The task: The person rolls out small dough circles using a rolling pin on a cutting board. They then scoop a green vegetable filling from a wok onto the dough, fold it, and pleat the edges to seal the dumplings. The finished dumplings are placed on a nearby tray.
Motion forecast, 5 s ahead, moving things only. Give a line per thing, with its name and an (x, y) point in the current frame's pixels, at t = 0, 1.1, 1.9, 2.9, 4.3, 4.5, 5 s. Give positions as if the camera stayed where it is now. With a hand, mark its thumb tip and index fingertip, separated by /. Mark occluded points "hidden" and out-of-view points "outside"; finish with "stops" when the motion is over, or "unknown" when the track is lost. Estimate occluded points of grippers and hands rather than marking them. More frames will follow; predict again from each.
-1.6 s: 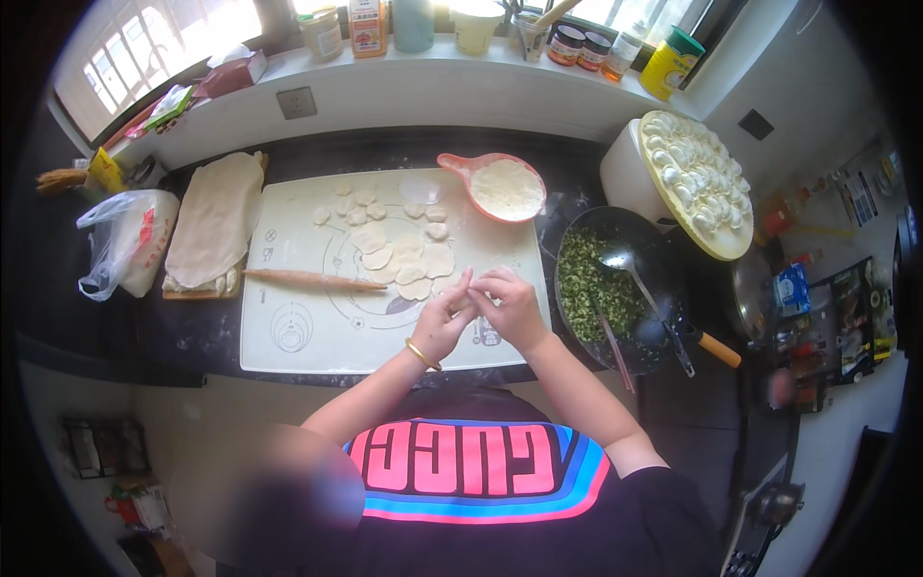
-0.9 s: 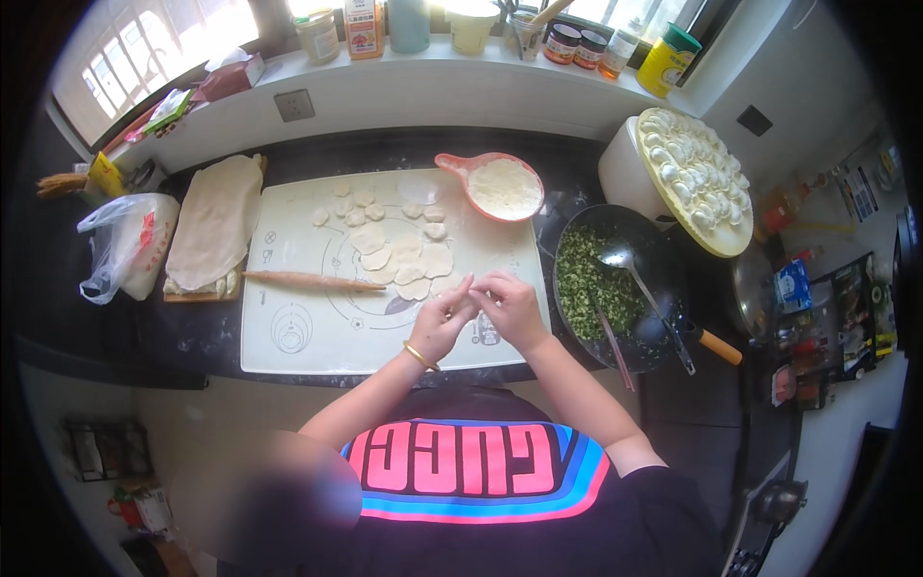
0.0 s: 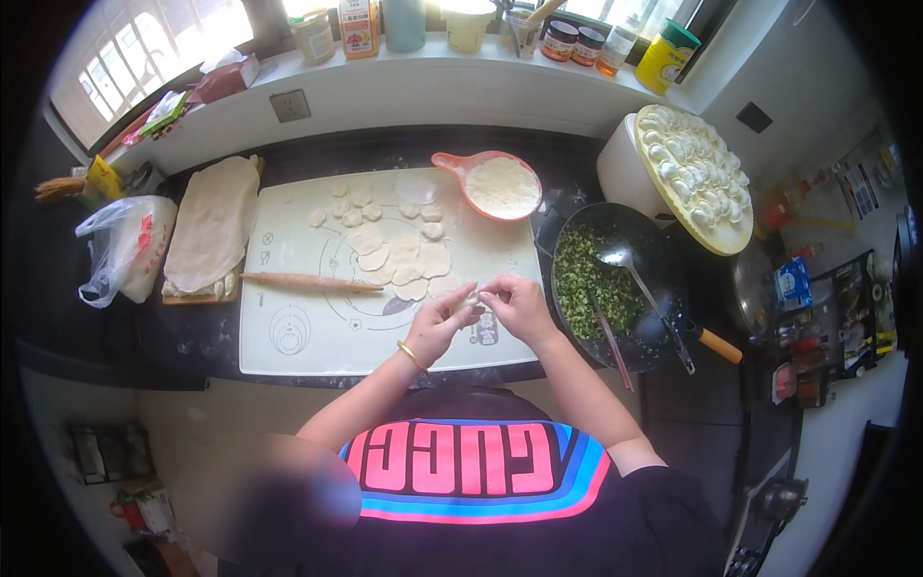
folded dumpling: (473, 301) (469, 316) (470, 282) (473, 260) stops
round dough wrapper / dumpling: (434, 258) (434, 258) (434, 258) (433, 264) (536, 299) stops
pair of brown chopsticks: (614, 348) (614, 348) (614, 348) (614, 348) (639, 285) (640, 311) (627, 301)
left hand: (472, 310)/(475, 283) (471, 302)/(472, 286) (421, 253)/(434, 235) (426, 251)/(424, 245) (606, 291)/(612, 287) stops
right hand: (483, 296)/(486, 293) (479, 286)/(483, 286) (456, 254)/(456, 232) (461, 266)/(467, 249) (678, 286)/(675, 282) (689, 306)/(684, 304) (682, 299)/(677, 300)

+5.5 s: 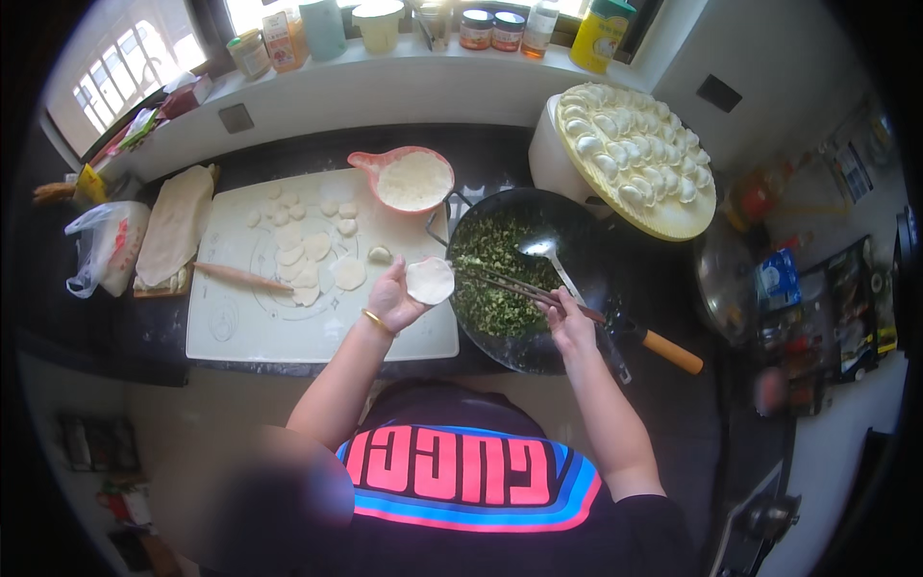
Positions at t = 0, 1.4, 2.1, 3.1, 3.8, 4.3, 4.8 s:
round dough wrapper / dumpling: (430, 281) (470, 268) (432, 273) (459, 283) (470, 291) (471, 296) (474, 298)
pair of brown chopsticks: (534, 293) (575, 281) (542, 304) (548, 302) (556, 309) (552, 297) (551, 302)
left hand: (400, 254)/(436, 256) (438, 239)/(479, 247) (398, 244)/(441, 249) (423, 249)/(465, 260) (436, 251)/(482, 267) (441, 255)/(486, 274) (445, 257)/(491, 280)
right hand: (563, 288)/(555, 291) (608, 272)/(599, 275) (574, 295)/(565, 301) (563, 311)/(557, 308) (590, 303)/(579, 307) (593, 289)/(580, 296) (592, 286)/(580, 293)

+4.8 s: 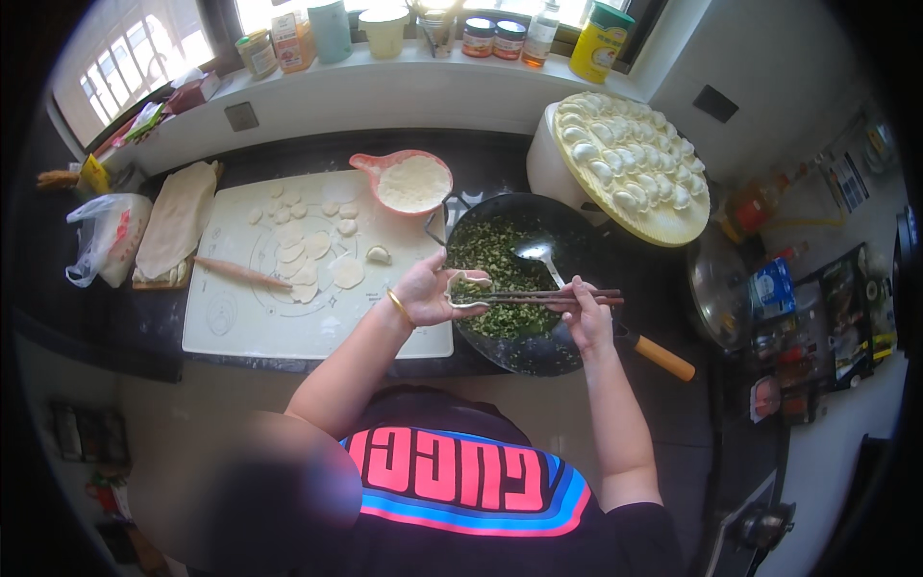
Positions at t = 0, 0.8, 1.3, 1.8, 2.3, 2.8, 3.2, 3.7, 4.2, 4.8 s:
round dough wrapper / dumpling: (467, 290) (464, 293) (425, 285) (295, 274) (219, 260) (211, 251) (235, 248) (232, 247) (230, 255) (223, 257)
pair of brown chopsticks: (542, 297) (540, 300) (502, 334) (462, 332) (424, 329) stops
left hand: (440, 249)/(484, 272) (440, 254)/(481, 275) (397, 248)/(438, 265) (278, 244)/(313, 249) (219, 258)/(241, 246) (203, 259)/(230, 232) (237, 258)/(247, 240) (224, 252)/(237, 237) (220, 261)/(232, 244) (218, 263)/(228, 246)
right hand: (581, 279)/(570, 286) (583, 290)/(571, 296) (495, 342)/(495, 337) (310, 296)/(305, 285) (224, 262)/(222, 257) (218, 248)/(219, 244) (240, 244)/(240, 237) (244, 261)/(250, 243) (244, 264)/(248, 253) (236, 258)/(235, 251)

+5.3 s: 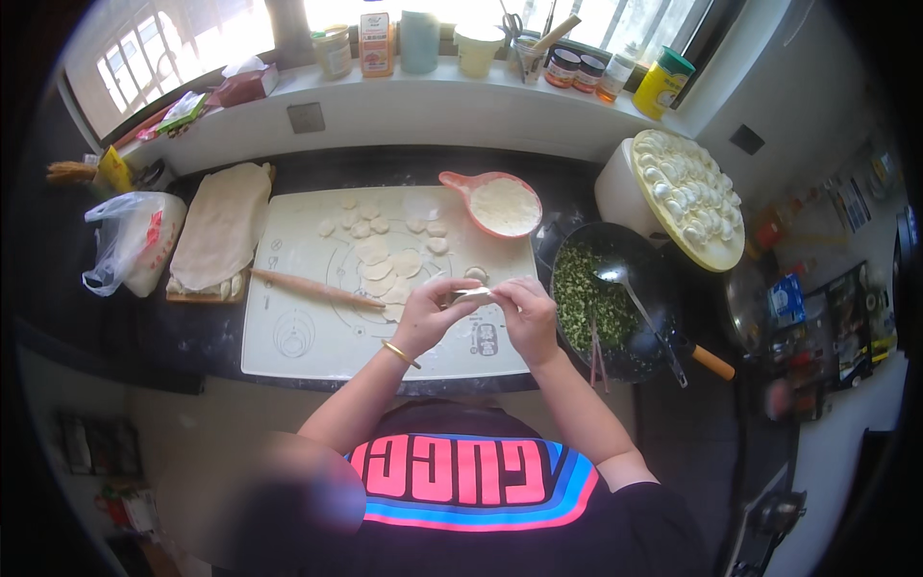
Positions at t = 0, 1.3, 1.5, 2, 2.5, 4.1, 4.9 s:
round dough wrapper / dumpling: (476, 296) (445, 294) (446, 295) (443, 300) (438, 301) (438, 306) (449, 313)
left hand: (474, 307)/(477, 285) (454, 310)/(456, 277) (452, 310)/(459, 287) (451, 316)/(462, 297) (447, 315)/(444, 262) (443, 314)/(438, 270) (447, 319)/(446, 284)
right hand: (497, 296)/(500, 290) (459, 291)/(457, 283) (460, 292)/(459, 285) (456, 294)/(457, 290) (451, 293)/(451, 287) (440, 294)/(444, 291) (448, 304)/(452, 302)

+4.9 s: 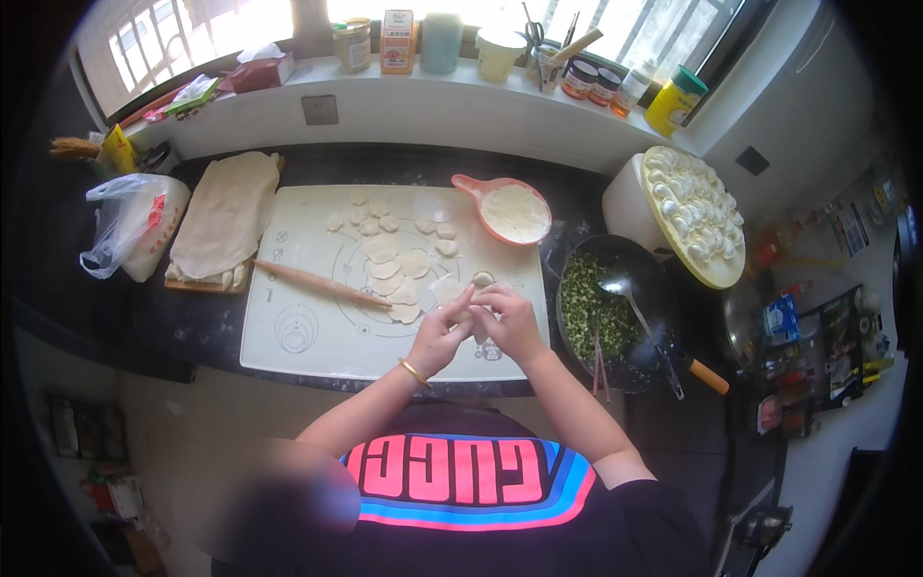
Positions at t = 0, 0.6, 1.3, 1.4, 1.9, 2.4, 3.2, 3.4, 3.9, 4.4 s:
round dough wrapper / dumpling: (475, 317) (474, 311) (470, 313) (472, 313) (474, 315) (458, 329) (473, 327) (474, 316) (479, 310) (478, 306)
left hand: (472, 323)/(472, 289) (476, 326)/(476, 294) (475, 328)/(477, 297) (478, 330)/(481, 296) (481, 331)/(485, 298) (465, 312)/(478, 304) (485, 297)/(482, 269) (475, 289)/(469, 268) (480, 278)/(477, 259) (483, 276)/(471, 253)
right hand: (475, 309)/(479, 307) (479, 314)/(482, 311) (484, 316)/(487, 314) (484, 315)/(487, 313) (485, 315)/(489, 314) (481, 315)/(484, 317) (491, 301)/(490, 290) (496, 293)/(498, 281) (497, 282)/(505, 267) (508, 273)/(506, 266)

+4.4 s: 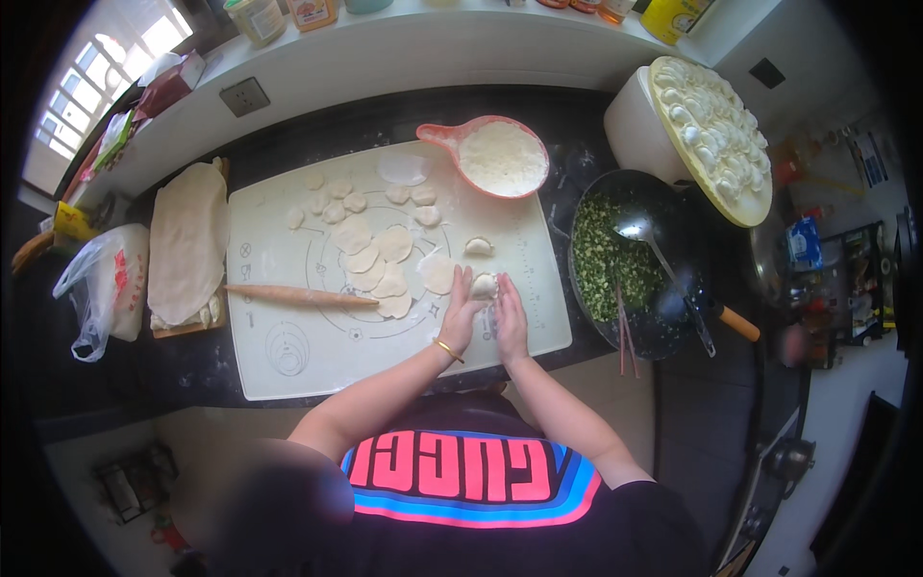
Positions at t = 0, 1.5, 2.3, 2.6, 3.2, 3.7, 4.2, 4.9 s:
round dough wrapper: (438, 273) (578, 282) (570, 269) (565, 275) (563, 273) (543, 276) (565, 271) (605, 267)
pair of brown chopsticks: (625, 332) (625, 332) (669, 304) (675, 271) (679, 297) (652, 299) (674, 296) (698, 294)
left hand: (477, 304)/(457, 268) (662, 341)/(661, 330) (680, 308)/(682, 299) (668, 305)/(672, 296) (656, 305)/(665, 295) (637, 311)/(653, 299) (660, 298)/(679, 303) (689, 286)/(711, 297)
right hand: (509, 294)/(505, 276) (680, 335)/(677, 332) (732, 333)/(730, 331) (734, 296)/(730, 291) (734, 317)/(729, 314) (719, 321)/(713, 323) (743, 325)/(736, 326) (779, 342)/(774, 338)

